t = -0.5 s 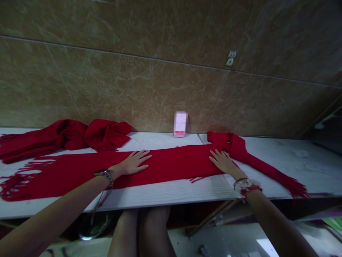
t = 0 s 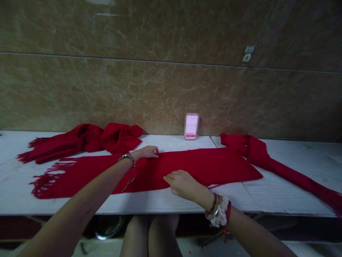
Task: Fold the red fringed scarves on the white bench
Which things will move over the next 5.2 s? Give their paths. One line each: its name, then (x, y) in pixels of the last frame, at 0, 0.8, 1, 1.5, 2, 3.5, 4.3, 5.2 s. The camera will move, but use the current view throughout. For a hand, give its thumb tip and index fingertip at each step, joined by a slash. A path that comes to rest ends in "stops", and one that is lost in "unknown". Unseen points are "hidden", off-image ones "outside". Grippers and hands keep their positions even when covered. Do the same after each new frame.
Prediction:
red fringed scarf: (160, 170) (160, 165) (162, 164) (196, 156) (208, 170) (197, 161) (199, 161) (202, 166)
left hand: (157, 157)/(157, 155) (165, 145)/(161, 148) (169, 143)/(166, 144) (208, 126)/(208, 127) (236, 142)/(233, 141) (206, 174)/(215, 172) (206, 178)/(215, 175) (213, 173)/(209, 157)
right hand: (169, 187)/(163, 181) (169, 175)/(164, 172) (174, 173)/(169, 169) (234, 155)/(224, 150) (264, 174)/(250, 164) (270, 188)/(258, 179) (265, 178)/(248, 174) (219, 164)/(219, 153)

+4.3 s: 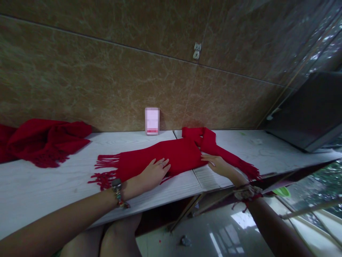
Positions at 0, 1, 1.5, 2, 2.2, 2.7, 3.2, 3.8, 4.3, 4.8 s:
red fringed scarf: (158, 156) (161, 160) (135, 161) (137, 162) (136, 163) (135, 160) (134, 159) (133, 159) (133, 162) (133, 162)
left hand: (162, 172)/(171, 167) (169, 166)/(167, 151) (132, 168)/(136, 153) (145, 156)/(144, 146) (144, 157)/(142, 147) (134, 181)/(140, 155) unknown
right hand: (210, 162)/(199, 161) (176, 156)/(177, 146) (150, 155)/(155, 145) unknown

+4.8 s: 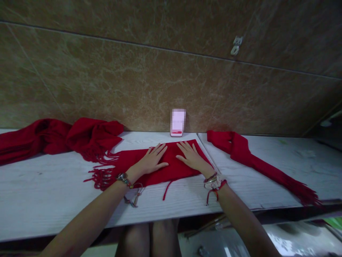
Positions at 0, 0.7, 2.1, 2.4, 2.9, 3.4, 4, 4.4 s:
left hand: (167, 163)/(166, 148) (164, 170)/(161, 149) (124, 156)/(129, 149) (115, 159)/(119, 155) (101, 168)/(104, 168) (105, 169)/(108, 168) (104, 158)/(104, 159) (97, 160)/(101, 160)
right hand: (175, 157)/(175, 144) (175, 157)/(176, 145) (164, 160)/(165, 148) (128, 180)/(129, 164) (125, 183)/(126, 167) stops

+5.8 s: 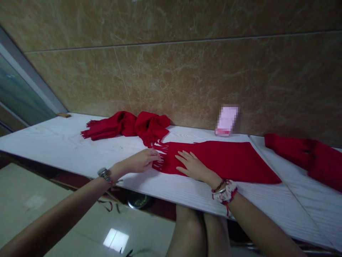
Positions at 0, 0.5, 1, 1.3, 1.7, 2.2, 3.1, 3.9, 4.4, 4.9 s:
red fringed scarf: (212, 161) (213, 163) (212, 162) (211, 160) (215, 158) (231, 157) (233, 162) stops
left hand: (148, 160)/(157, 161) (144, 161)/(154, 163) (160, 143)/(164, 146) (173, 146)/(172, 144) (178, 134)/(178, 133) (236, 123)/(237, 122) (213, 144)/(214, 140) (223, 163)/(220, 151) (219, 163)/(216, 148) (218, 163)/(216, 149)
right hand: (176, 169)/(175, 157) (177, 169)/(175, 157) (175, 176)/(174, 168) (175, 169)/(172, 169) (182, 160)/(180, 163) (256, 164)/(245, 153) (262, 173)/(254, 160) (259, 163)/(245, 150) (229, 154)/(222, 147) (253, 157)/(243, 153)

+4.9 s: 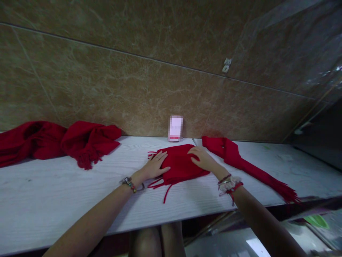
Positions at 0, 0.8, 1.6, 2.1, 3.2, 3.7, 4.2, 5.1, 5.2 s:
red fringed scarf: (179, 163) (174, 163) (154, 165) stops
left hand: (170, 168)/(168, 155) (163, 165)/(164, 154) (152, 158)/(152, 150) (151, 157)/(151, 150) (151, 157)/(151, 150) (152, 157)/(151, 150) (152, 157)/(151, 150) (161, 171)/(158, 156) (159, 166)/(155, 154)
right hand: (194, 157)/(188, 154) (178, 155)/(179, 148) (178, 154)/(175, 151) (180, 159)/(175, 159) (182, 155)/(175, 155) (181, 155)/(173, 152) (177, 152)/(172, 147) (174, 168)/(167, 169) (174, 167)/(168, 169)

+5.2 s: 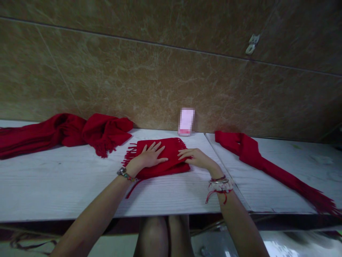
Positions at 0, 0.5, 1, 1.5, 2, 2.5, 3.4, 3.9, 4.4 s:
red fringed scarf: (161, 157) (162, 157) (162, 158) (163, 158) (160, 159) (160, 160) (161, 161) (155, 162) (158, 158)
right hand: (183, 161)/(177, 163) (179, 153)/(175, 148) (168, 144)/(165, 139) (184, 141)/(181, 137) (166, 158)/(166, 147) (173, 154)/(172, 146) (175, 151)/(177, 143) (169, 158)/(174, 160) (168, 157)/(168, 149)

